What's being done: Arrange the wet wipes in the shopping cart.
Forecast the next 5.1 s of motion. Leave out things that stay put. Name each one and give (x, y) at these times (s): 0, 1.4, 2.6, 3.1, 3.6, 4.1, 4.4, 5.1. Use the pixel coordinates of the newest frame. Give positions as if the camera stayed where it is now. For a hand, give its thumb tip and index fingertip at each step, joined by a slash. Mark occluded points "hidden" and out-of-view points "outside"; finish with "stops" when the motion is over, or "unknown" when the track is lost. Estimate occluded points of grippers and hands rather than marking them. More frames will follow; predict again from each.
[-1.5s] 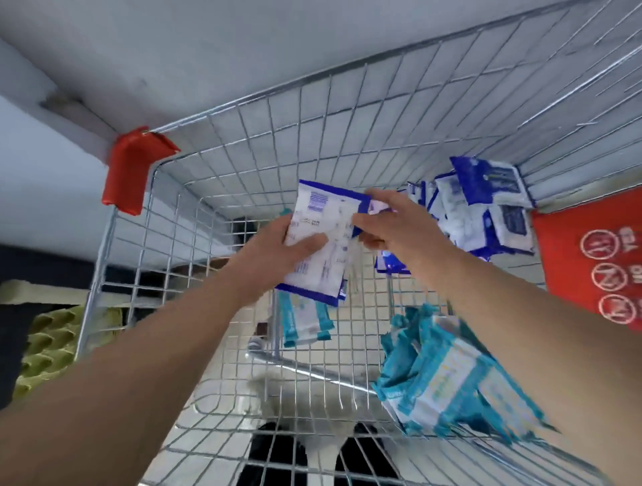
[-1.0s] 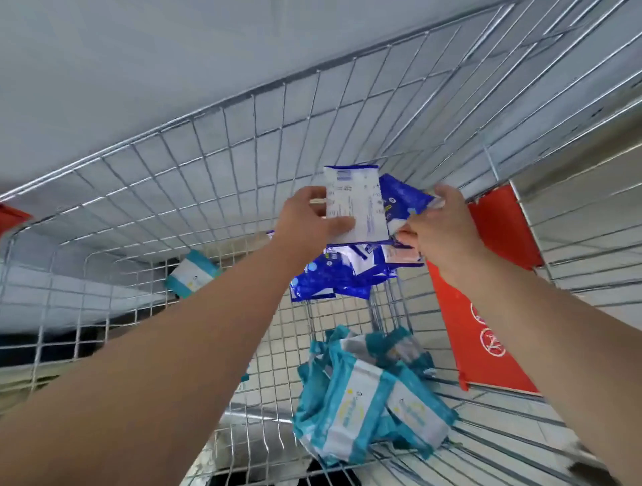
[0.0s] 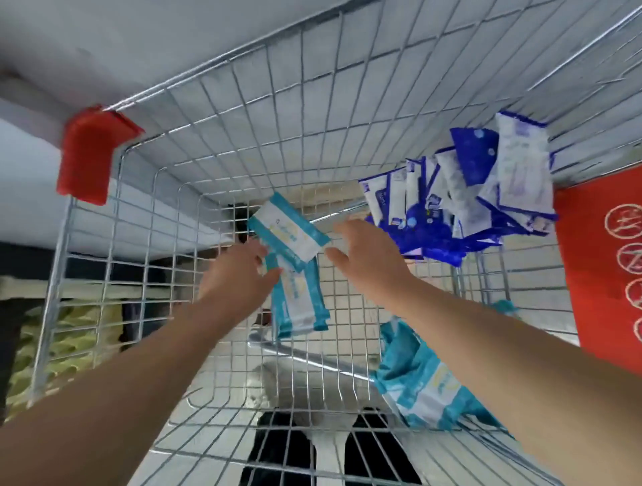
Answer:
blue and white alcohol wipes pack: (525, 165) (525, 165) (525, 165) (510, 163) (451, 177) (454, 174) (438, 187) (429, 191)
blue and white alcohol wipes pack: (507, 200) (507, 200) (507, 200) (507, 200) (507, 200) (520, 208) (509, 213) (504, 199)
blue and white alcohol wipes pack: (478, 153) (478, 153) (478, 153) (478, 153) (528, 145) (525, 151) (515, 165) (499, 157)
teal and white wipes pack: (288, 230) (341, 292) (520, 420) stops
teal and white wipes pack: (298, 298) (308, 315) (486, 385) stops
left hand: (281, 266)/(269, 255) (329, 313)/(324, 285) (453, 251)/(440, 253) (519, 158)/(501, 171) (462, 181)/(458, 172) (462, 175)/(454, 160) (447, 190)/(440, 176) (438, 194)/(430, 177)
right hand: (328, 244)/(330, 228) (348, 286)/(350, 256) (540, 248)/(546, 248) (550, 177)/(521, 167) (551, 171)/(533, 148) (549, 178)/(532, 161) (524, 223)/(514, 209) (514, 180)/(500, 200)

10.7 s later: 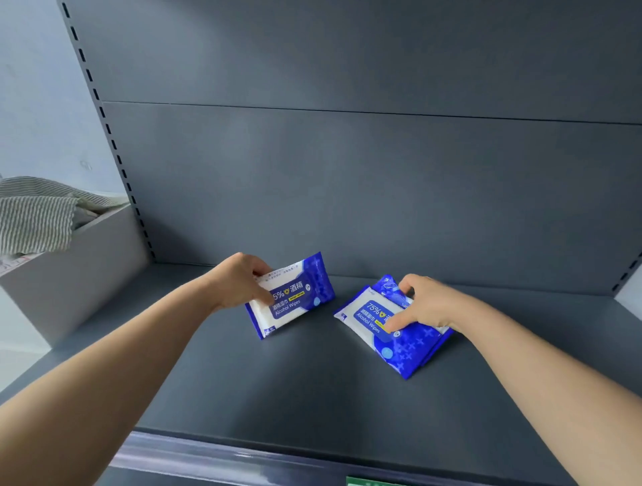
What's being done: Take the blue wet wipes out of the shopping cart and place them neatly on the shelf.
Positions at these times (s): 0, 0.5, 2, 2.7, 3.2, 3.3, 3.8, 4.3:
blue and white alcohol wipes pack: (291, 294) (270, 262) (262, 243) (268, 242) (266, 242) (265, 243) (265, 243) hidden
blue and white alcohol wipes pack: (387, 331) (331, 285) (262, 267) (270, 249) (267, 258) (265, 262) (265, 262) hidden
blue and white alcohol wipes pack: (257, 323) hidden (263, 237) (267, 236) (265, 236) (265, 236) (265, 236) hidden
blue and white alcohol wipes pack: (393, 290) (322, 248) (307, 253) (263, 268) (256, 281) (250, 295) (250, 295) hidden
left hand: (269, 301)/(277, 284) (258, 266)/(242, 242) (248, 262)/(238, 264) (250, 272)/(237, 256) (245, 271)/(234, 248) (249, 268)/(241, 241) (424, 341)/(419, 315) outside
right hand: (385, 330)/(400, 303) (337, 284)/(341, 259) (311, 263)/(327, 244) (294, 279)/(302, 278) (297, 286)/(312, 270) (303, 281)/(317, 265) (478, 338)/(488, 309) outside

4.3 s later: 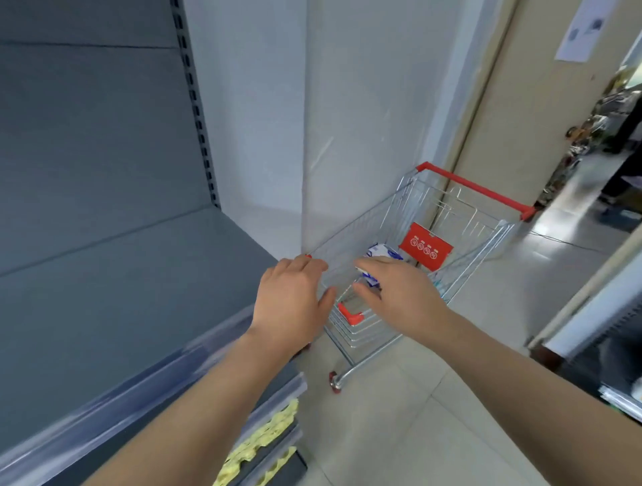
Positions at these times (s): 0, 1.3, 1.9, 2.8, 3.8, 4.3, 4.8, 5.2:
blue and white alcohol wipes pack: hidden hidden hidden (372, 259) (369, 254) (375, 216) (326, 236) (109, 390)
blue and white alcohol wipes pack: hidden (394, 231) (382, 256) (370, 265) (363, 256) (376, 217) (354, 245) (137, 437)
blue and white alcohol wipes pack: hidden hidden hidden (386, 263) (384, 243) (399, 181) (397, 162) (244, 237)
blue and white alcohol wipes pack: hidden (402, 228) (388, 248) (384, 251) (387, 235) (393, 173) (351, 150) (185, 204)
left hand: (331, 287)/(324, 268) (388, 232)/(382, 232) (381, 254)/(372, 254) (372, 259)/(363, 257) (369, 253)/(360, 252) (377, 214)/(365, 212) (331, 234)/(310, 231) (110, 384)/(30, 398)
right hand: (359, 282)/(359, 273) (412, 227)/(412, 230) (393, 253)/(388, 251) (386, 262)/(387, 259) (386, 244)/(386, 241) (387, 190)/(389, 185) (334, 179)/(331, 170) (165, 247)/(167, 228)

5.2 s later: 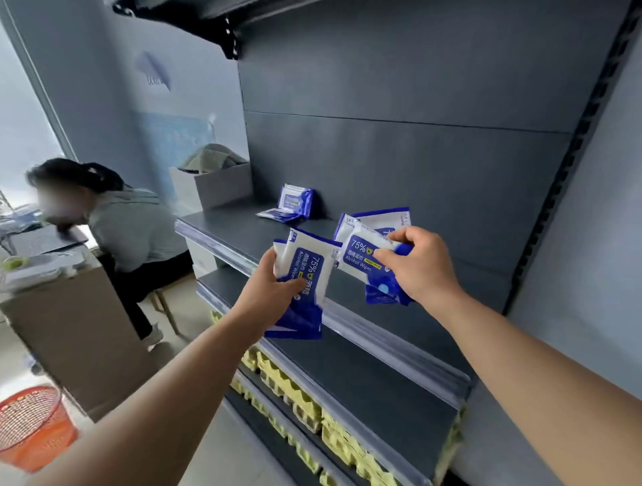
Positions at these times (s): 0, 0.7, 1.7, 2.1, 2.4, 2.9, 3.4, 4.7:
blue and white alcohol wipes pack: (304, 278) (264, 211) (301, 202) (298, 191) (287, 200) (289, 194) (294, 195) (287, 206)
blue and white alcohol wipes pack: (283, 291) (251, 206) (268, 194) (268, 188) (257, 189) (268, 193) (271, 193) (288, 193)
blue and white alcohol wipes pack: (369, 257) (307, 216) (283, 215) stops
blue and white alcohol wipes pack: (385, 228) (319, 201) (287, 218) stops
left hand: (305, 275)/(292, 255) (264, 215)/(263, 210) (265, 196)/(272, 191) (265, 192)/(270, 186) (258, 179)/(265, 190) (265, 189)/(275, 178) (264, 193)/(270, 188) (279, 197)/(279, 185)
right hand: (375, 248)/(387, 241) (323, 213)/(327, 210) (305, 191)/(305, 194) (297, 185)/(298, 185) (286, 194)/(286, 193) (287, 187)/(295, 186) (294, 189)/(297, 185) (298, 206)/(305, 196)

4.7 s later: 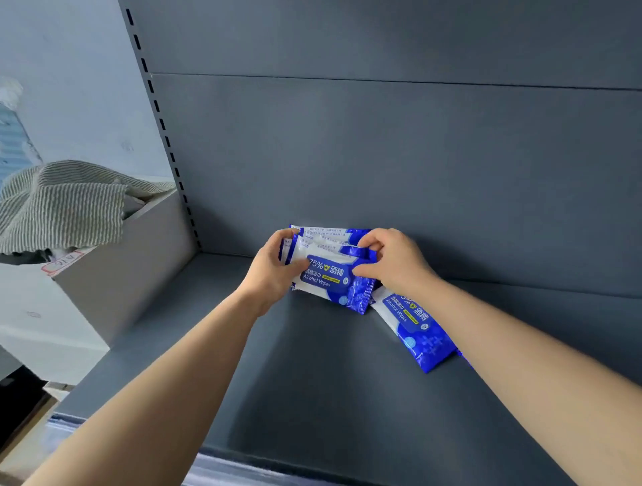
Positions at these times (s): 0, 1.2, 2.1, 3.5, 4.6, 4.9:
blue and white alcohol wipes pack: (333, 278) (307, 265) (304, 262) (321, 265) hidden hidden
blue and white alcohol wipes pack: (326, 251) (296, 258) (294, 254) (320, 256) hidden hidden
blue and white alcohol wipes pack: (413, 328) (335, 297) (331, 311) (300, 310) hidden hidden
blue and white alcohol wipes pack: (457, 351) (379, 323) (351, 288) (305, 275) hidden hidden
left hand: (308, 261)/(303, 238) (316, 272)/(288, 252) (319, 320)/(313, 292) (307, 279)/(295, 235) unknown
right hand: (355, 271)/(359, 246) (341, 304)/(345, 244) (376, 281)/(366, 268) (365, 294)/(383, 266) unknown

